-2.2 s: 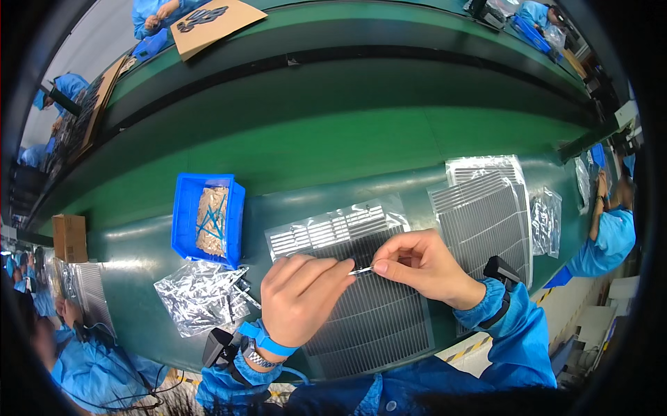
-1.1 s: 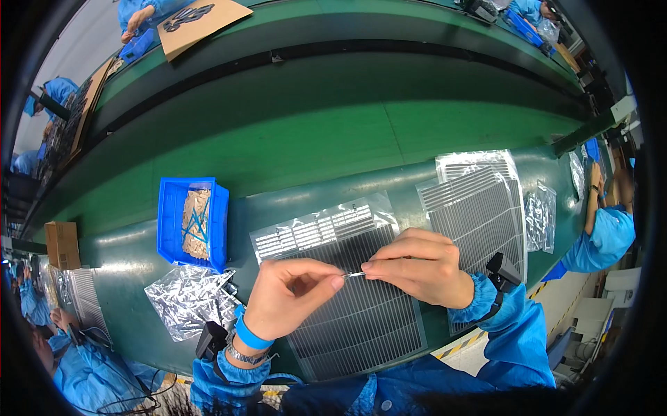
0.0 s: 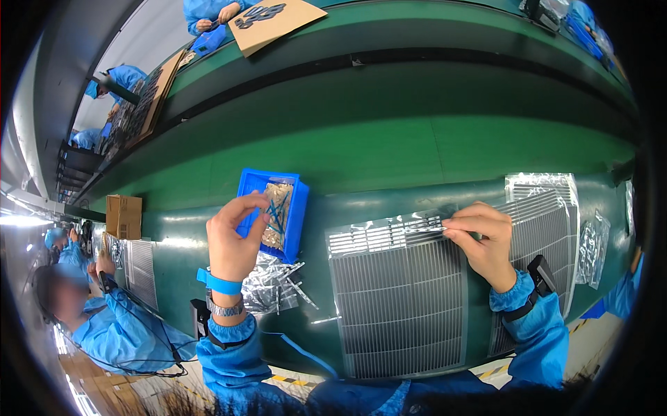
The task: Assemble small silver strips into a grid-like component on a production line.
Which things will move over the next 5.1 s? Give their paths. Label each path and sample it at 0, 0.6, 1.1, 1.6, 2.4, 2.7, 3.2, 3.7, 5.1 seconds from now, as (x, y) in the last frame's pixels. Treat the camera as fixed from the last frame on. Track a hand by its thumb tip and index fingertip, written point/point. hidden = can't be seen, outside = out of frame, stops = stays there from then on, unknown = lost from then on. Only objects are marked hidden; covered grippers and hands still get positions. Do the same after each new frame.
small silver strip: (425, 230) (424, 233) (423, 237) (427, 237) (425, 247) stops
left hand: (261, 214)/(263, 203) (253, 214)/(256, 216) (255, 205)/(245, 234) (258, 225)/(258, 228) (392, 280)/(401, 262) (392, 284)/(401, 269) (393, 285)/(402, 273) (393, 286)/(402, 274) (398, 292)/(407, 257)
right hand: (445, 232)/(445, 222) (442, 234)/(442, 224) (441, 237)/(440, 227) (443, 239)/(443, 229) (445, 252)/(444, 236) stops

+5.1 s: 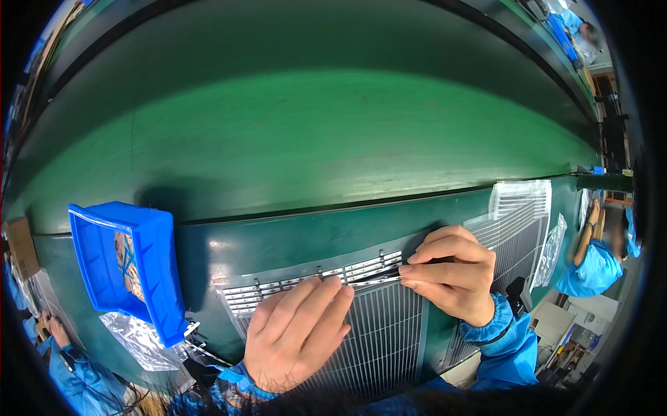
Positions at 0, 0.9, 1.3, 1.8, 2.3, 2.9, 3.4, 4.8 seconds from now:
right hand: (400, 287)/(402, 269) (400, 281)/(403, 265) (400, 277)/(402, 264) (399, 274)/(402, 265) (398, 273)/(401, 264) (398, 272)/(402, 265) (397, 270)/(400, 264) (407, 263)/(396, 254)

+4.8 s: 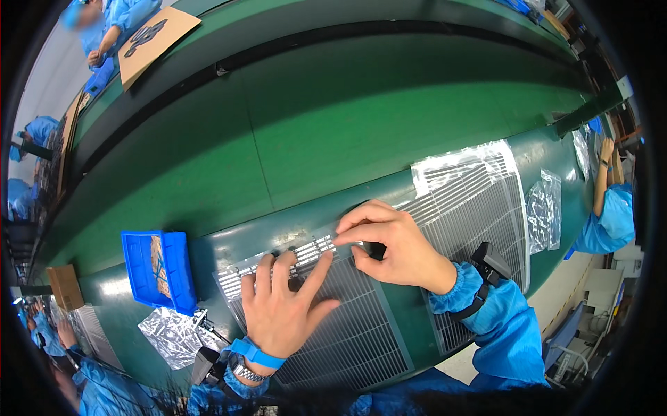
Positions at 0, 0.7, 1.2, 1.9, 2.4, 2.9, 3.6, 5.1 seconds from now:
small silver strip: hidden hidden hidden hidden (251, 357) (267, 342) (278, 337) (315, 331)
left hand: (333, 303)/(324, 258) (299, 313)/(285, 275) (301, 313)/(287, 273) (299, 297)/(286, 265) (240, 338)/(233, 331) (261, 349)/(256, 344) (265, 342)/(262, 342) (315, 338)/(315, 332)
right hand: (357, 250)/(338, 241) (374, 259)/(350, 252) (375, 260)/(348, 251) (371, 252)/(352, 241) (363, 253)/(352, 246) (346, 312)/(331, 310) (300, 350)/(299, 337) (336, 334)/(332, 331)

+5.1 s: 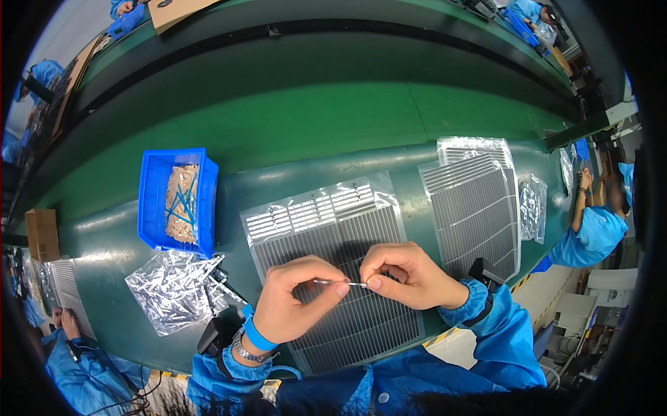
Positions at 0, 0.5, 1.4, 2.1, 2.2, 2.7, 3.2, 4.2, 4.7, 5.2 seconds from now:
small silver strip: (342, 283) (340, 282) (347, 298) (338, 286) (350, 278) (368, 272) (364, 283) (355, 255) (353, 245) (353, 224)
left hand: (344, 289)/(344, 283) (340, 286)/(339, 283) (348, 306)/(348, 297) (341, 299)/(343, 287) (341, 299)/(344, 284) (168, 219)/(170, 208) (352, 294)/(357, 279) (342, 266)/(341, 252) (337, 257)/(340, 237) (320, 242)/(319, 232)
right hand: (367, 284)/(361, 281) (365, 284)/(363, 279) (348, 287)/(339, 288) (363, 284)/(361, 270) (376, 275)/(377, 261) (395, 267)/(400, 254) (391, 285)/(393, 275) (373, 260)/(371, 247) (379, 246)/(378, 234) (380, 225)/(378, 209)

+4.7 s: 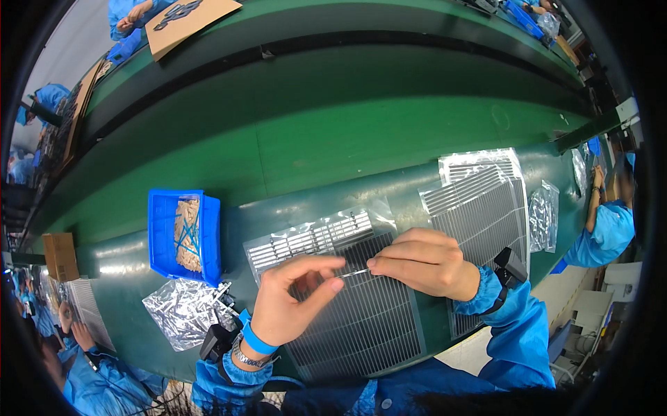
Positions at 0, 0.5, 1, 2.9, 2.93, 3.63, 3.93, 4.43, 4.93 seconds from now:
small silver strip: (351, 272) (353, 249) (361, 251) (360, 250) (360, 250) (356, 249) stops
left hand: (337, 284)/(339, 264) (320, 269)/(319, 260) (324, 292)/(330, 281) (325, 286)/(337, 260) (325, 286)/(337, 260) (320, 286)/(337, 254) (326, 275)/(334, 255) (324, 276)/(334, 256) (322, 290)/(342, 255)
right hand: (377, 273)/(374, 264) (379, 250)/(376, 236) (384, 250)/(378, 233) unknown

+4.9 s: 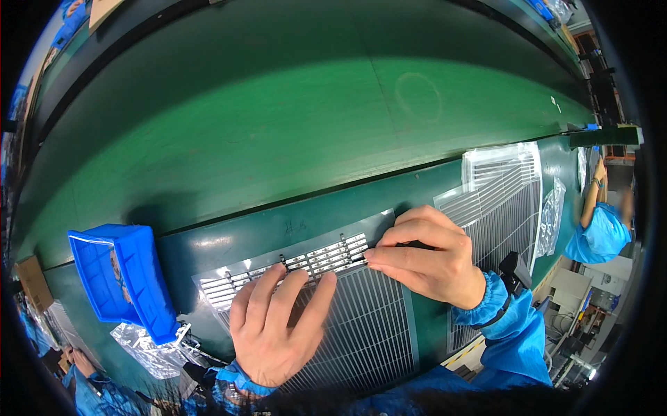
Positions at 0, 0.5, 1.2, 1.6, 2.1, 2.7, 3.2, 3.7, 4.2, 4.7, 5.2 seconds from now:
small silver strip: hidden hidden hidden hidden hidden hidden hidden (215, 359) (212, 351) (205, 351) (325, 356)
left hand: (303, 320)/(326, 282) (304, 319)/(329, 277) (303, 318)/(332, 276) (304, 317)/(328, 278) (301, 319)/(327, 277) (304, 312)/(331, 272) (298, 302)/(301, 274) (121, 324)/(115, 312) (206, 348)/(210, 338) (208, 353)/(208, 351) (314, 353)/(315, 346)
right hand: (373, 269)/(370, 255) (372, 269)/(368, 254) (380, 263)/(373, 251) (393, 262)/(380, 251) (382, 275)/(367, 262) (380, 272)/(367, 262) (378, 245)/(373, 231) (380, 241)/(375, 230) (377, 240)/(375, 232) (379, 242)/(377, 233) (342, 367)/(336, 344)

